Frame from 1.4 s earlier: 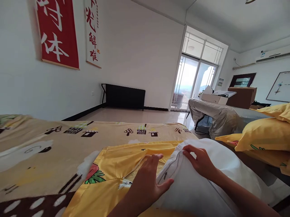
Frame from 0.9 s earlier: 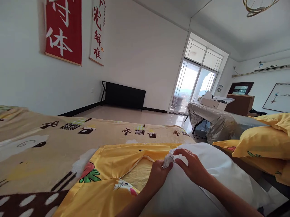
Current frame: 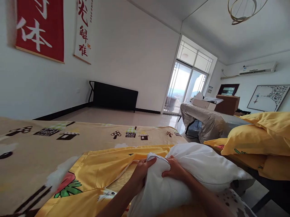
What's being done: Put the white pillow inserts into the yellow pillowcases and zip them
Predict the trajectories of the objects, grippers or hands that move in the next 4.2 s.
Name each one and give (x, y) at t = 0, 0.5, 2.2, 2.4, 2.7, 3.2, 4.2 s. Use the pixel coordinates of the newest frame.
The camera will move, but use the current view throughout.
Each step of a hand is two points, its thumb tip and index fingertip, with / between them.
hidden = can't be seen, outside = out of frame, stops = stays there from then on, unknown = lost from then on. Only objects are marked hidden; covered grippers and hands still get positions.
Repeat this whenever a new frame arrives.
white pillow insert: (188, 176) (199, 168) (180, 170) (182, 169) (184, 171) hidden hidden
yellow pillowcase with rabbit and carrot print: (104, 181) (104, 181) (101, 181) (95, 181) (102, 192) (107, 209) outside
left hand: (158, 158)/(156, 161) (146, 181)/(143, 185) (112, 179)/(119, 175) (114, 172)/(120, 166) (116, 166)/(126, 158) (132, 158)/(136, 153) (123, 166)/(125, 161)
right hand: (159, 176)/(161, 166) (179, 152)/(187, 154) (145, 175)/(145, 175) (143, 185)/(142, 186) (139, 182)/(143, 177) unknown

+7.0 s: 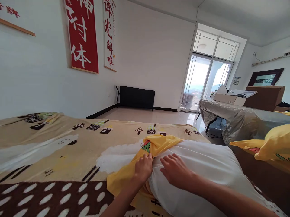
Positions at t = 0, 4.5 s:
white pillow insert: (199, 175) (201, 160)
yellow pillowcase with rabbit and carrot print: (143, 169) (158, 166)
right hand: (161, 172)/(162, 167) (150, 178)/(150, 178)

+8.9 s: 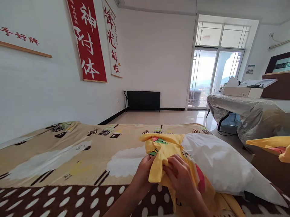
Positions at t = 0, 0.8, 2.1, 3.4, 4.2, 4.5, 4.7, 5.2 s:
left hand: (162, 153)/(162, 156) (165, 165)/(165, 165) (162, 167)/(158, 166) (163, 168)/(156, 167) (166, 167)/(161, 167) (163, 159)/(165, 162) (162, 155)/(164, 156) (173, 175)/(176, 165)
right hand: (165, 169)/(165, 169) (172, 167)/(171, 171) (171, 173)/(172, 175) (169, 182)/(170, 182) (169, 173)/(167, 170) (171, 165)/(172, 169) (174, 163)/(170, 163) (173, 170)/(173, 166)

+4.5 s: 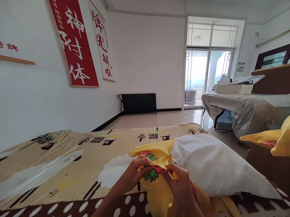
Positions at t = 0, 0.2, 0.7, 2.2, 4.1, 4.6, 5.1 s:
white pillow insert: (211, 166) (211, 166) (211, 166) (209, 169) (200, 173) (201, 173) (197, 170)
yellow pillowcase with rabbit and carrot print: (165, 176) (165, 177) (165, 175) (153, 192) (144, 184) (140, 188) (144, 181)
left hand: (152, 165)/(155, 169) (151, 161)/(155, 162) (162, 183)/(166, 172) (118, 205)/(116, 206) (108, 176)/(110, 176) (143, 203)/(148, 197) (142, 178)/(142, 177)
right hand: (162, 172)/(163, 176) (164, 169)/(161, 169) (163, 178)/(163, 172) (173, 164)/(177, 171) (178, 192)/(171, 193) (173, 208)/(168, 211) (165, 199)/(160, 194)

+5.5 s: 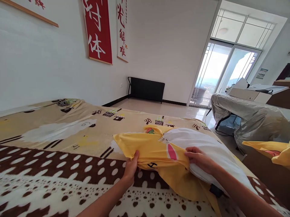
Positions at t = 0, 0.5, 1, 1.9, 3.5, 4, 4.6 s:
white pillow insert: (202, 156) (202, 159) (200, 162) (209, 156) (220, 153) (218, 152) (222, 150)
yellow pillowcase with rabbit and carrot print: (156, 156) (153, 157) (153, 154) (153, 146) (171, 159) (173, 159) (178, 156)
left hand: (139, 151)/(138, 152) (146, 160)/(145, 159) unknown
right hand: (182, 157)/(181, 158) (167, 146)/(171, 145) (176, 133)/(172, 125) (191, 118)/(189, 120) (170, 138)/(172, 140) (179, 140)/(169, 132) (180, 153)/(174, 154)

